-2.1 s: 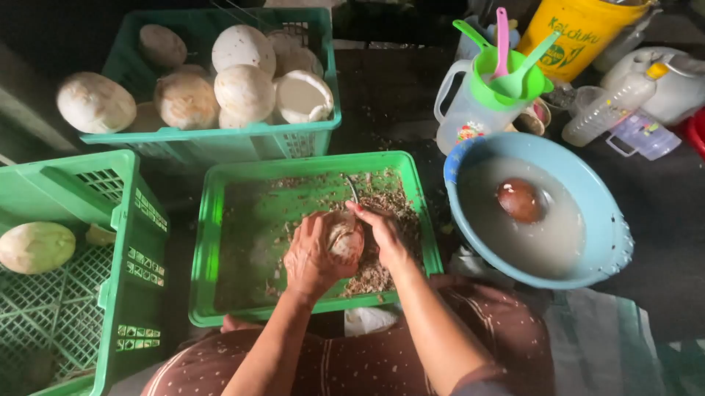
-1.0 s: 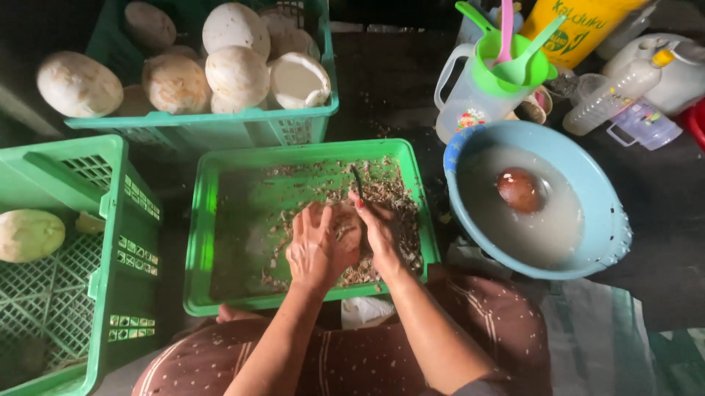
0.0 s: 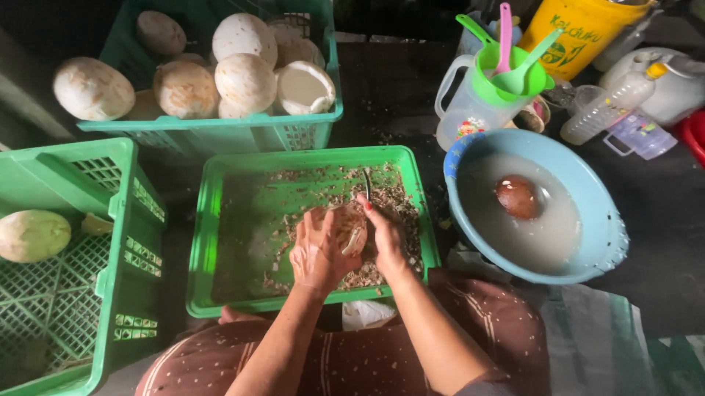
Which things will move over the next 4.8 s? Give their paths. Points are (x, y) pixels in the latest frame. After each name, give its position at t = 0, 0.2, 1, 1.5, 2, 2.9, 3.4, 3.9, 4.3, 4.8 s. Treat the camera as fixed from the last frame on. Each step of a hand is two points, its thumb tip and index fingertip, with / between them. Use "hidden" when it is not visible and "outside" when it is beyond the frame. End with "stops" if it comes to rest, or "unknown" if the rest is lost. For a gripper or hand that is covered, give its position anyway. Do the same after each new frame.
dark metal peeling knife: (367, 187) (356, 194) (353, 191) (356, 182) (337, 188) (372, 186) (366, 192) (345, 197) (366, 187) (350, 196)
left hand: (359, 265)/(333, 214) (360, 258)/(331, 208) (360, 249)/(339, 199) (361, 248)/(339, 204) (367, 251)/(343, 197) (375, 263)/(349, 210) (367, 254)/(344, 206) (366, 251)/(346, 204) (366, 258)/(344, 203) (367, 262)/(334, 203)
right hand: (365, 201)/(357, 196) (349, 207)/(347, 196) (349, 208)/(346, 199) (351, 195)/(346, 196) (339, 205)/(339, 203) (366, 199)/(354, 194) (367, 203)/(354, 197) (346, 213)/(343, 206) (364, 193)/(357, 193) (353, 214)/(348, 209)

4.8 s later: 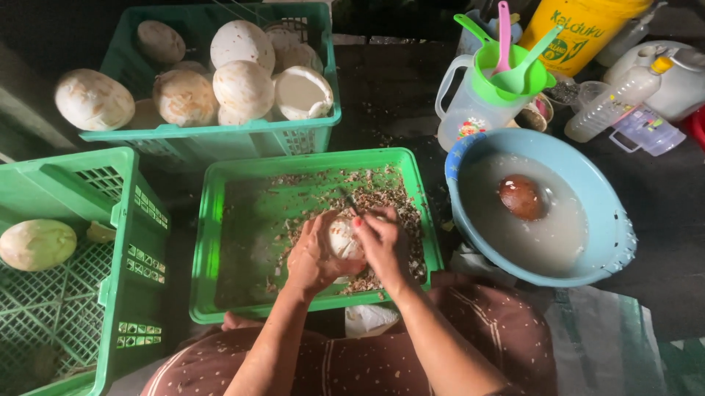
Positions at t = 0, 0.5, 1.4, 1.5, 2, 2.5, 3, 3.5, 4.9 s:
dark metal peeling knife: (350, 205) (368, 195) (361, 206) (374, 195) (336, 211) (367, 197) (338, 215) (368, 200) (366, 194)
left hand: (368, 270)/(335, 212) (368, 256)/(331, 208) (372, 267)/(344, 215) (375, 268)/(343, 217) (364, 265)/(338, 214) (363, 267)/(348, 216) (357, 259)/(340, 218) (362, 264)/(346, 231) (370, 269)/(340, 221)
right hand: (353, 222)/(349, 218) (365, 208)/(358, 202) (360, 217)/(355, 208) (377, 210)/(366, 208) (346, 229)/(346, 235) (360, 210)/(359, 211) (350, 231)/(348, 236) (365, 212)/(360, 208) (368, 215)/(360, 205)

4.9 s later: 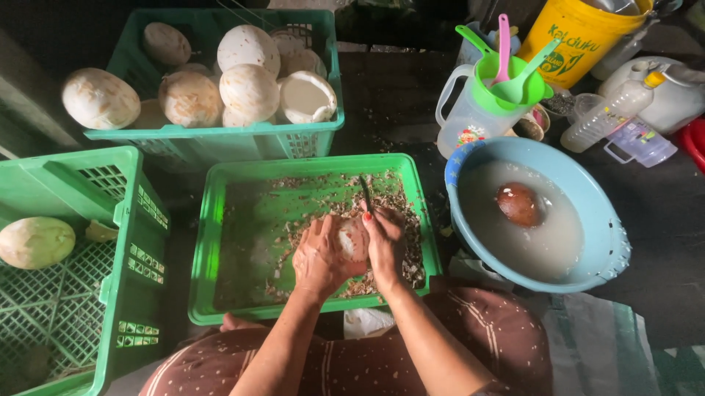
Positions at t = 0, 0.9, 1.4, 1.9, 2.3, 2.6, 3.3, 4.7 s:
partly peeled coconut: (349, 242) (345, 242) (349, 249) (347, 247) (347, 242) (340, 237) (335, 229) (343, 232)
dark metal peeling knife: (366, 196) (351, 216) (344, 221) (342, 212) (371, 200) (365, 198) (335, 211) (362, 196)
left hand: (368, 270)/(340, 222) (330, 232)/(338, 206) (364, 275)/(339, 225) (362, 262)/(345, 228) (368, 265)/(330, 215) (359, 255)/(325, 196) (345, 244)/(334, 203) (350, 256)/(337, 223)
right hand: (368, 216)/(360, 207) (354, 225)/(349, 224) (353, 233)/(351, 234) (349, 227)/(349, 222) (371, 213)/(365, 212) (366, 213)/(359, 209) (340, 221)/(339, 216) (361, 207)/(352, 205)

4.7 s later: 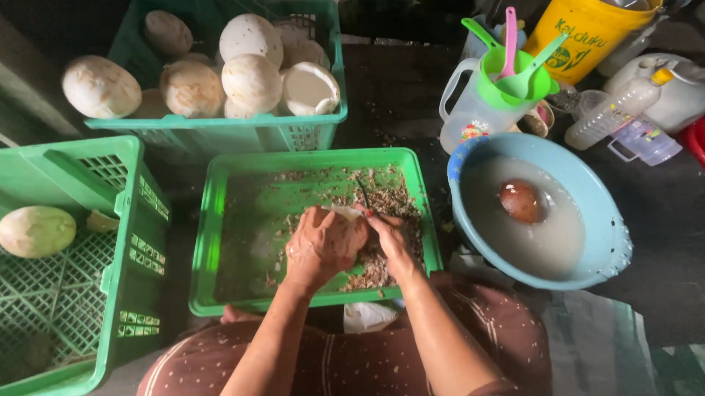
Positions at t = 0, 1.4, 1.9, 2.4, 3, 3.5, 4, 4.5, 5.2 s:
dark metal peeling knife: (363, 197) (361, 188) (370, 187) (338, 206) (329, 202) (361, 204) (325, 223) (360, 195) (343, 216)
left hand: (352, 256)/(339, 223) (357, 249)/(353, 232) (358, 253)/(342, 220) (364, 254)/(346, 228) (362, 253)/(339, 216) (373, 260)/(341, 207) (358, 261)/(343, 230) (367, 270)/(349, 212) (358, 248)/(338, 227)
right hand: (362, 208)/(354, 206) (358, 208)/(351, 203) (369, 205)/(359, 197) (345, 222)/(342, 215) (331, 215)/(336, 213) (359, 215)/(354, 204) (332, 236)/(332, 229) (357, 207)/(355, 206) (348, 229)/(346, 219)

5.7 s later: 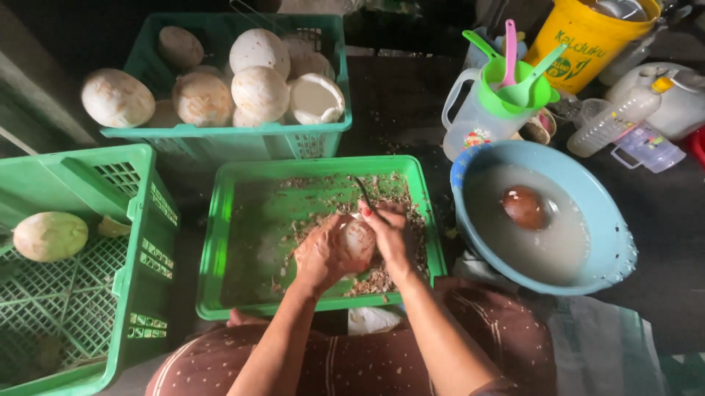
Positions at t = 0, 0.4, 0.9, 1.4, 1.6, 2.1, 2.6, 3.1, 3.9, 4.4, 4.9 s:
partly peeled coconut: (351, 241) (345, 235) (340, 239) (335, 234) (337, 235) (335, 233) (339, 229) (335, 243) (336, 248) (342, 243) (338, 241)
dark metal peeling knife: (365, 196) (371, 197) (367, 203) (360, 205) (370, 201) (363, 201) (371, 193) (364, 201) (353, 217) (361, 206) (315, 244)
left hand: (364, 253)/(355, 218) (364, 263)/(348, 236) (366, 252)/(353, 248) (364, 248)/(347, 242) (363, 243)/(351, 241) (362, 248)/(348, 242) (365, 252)/(351, 230) (353, 269)/(316, 222) (351, 268)/(316, 210) (364, 275)/(335, 212) (361, 260)/(340, 222)
right hand: (362, 207)/(359, 205) (365, 208)/(359, 201) (364, 215)/(359, 213) (359, 217)/(356, 206) (360, 224)/(361, 217) (362, 215)/(354, 202) (368, 209)/(361, 204) (361, 214)/(350, 211) (362, 230)/(356, 235) (372, 220)/(369, 230) (332, 251)/(327, 237)

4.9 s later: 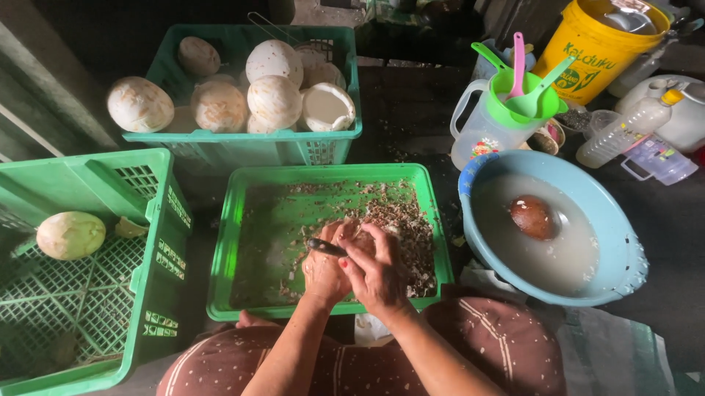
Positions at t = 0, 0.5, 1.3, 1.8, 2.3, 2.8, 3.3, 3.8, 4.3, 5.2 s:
dark metal peeling knife: (328, 249) (371, 204) (363, 209) (365, 212) (337, 232) (362, 204) (353, 203) (355, 204) (371, 204) (327, 237)
left hand: (372, 266)/(352, 228) (384, 283)/(363, 226) (377, 279)/(358, 224) (366, 276)/(345, 214) (366, 269)/(350, 235) (375, 281)/(350, 231) (367, 277)/(343, 225) (368, 268)/(353, 219) (376, 281)/(354, 229) (364, 256)/(348, 224)
right hand: (345, 256)/(340, 241) (374, 217)/(370, 229) (364, 225)/(362, 214) (364, 230)/(358, 222) (349, 246)/(346, 237) (358, 217)/(357, 219) (356, 222)/(356, 221) (356, 218)/(354, 214) (371, 219)/(365, 220) (339, 251)/(343, 242)

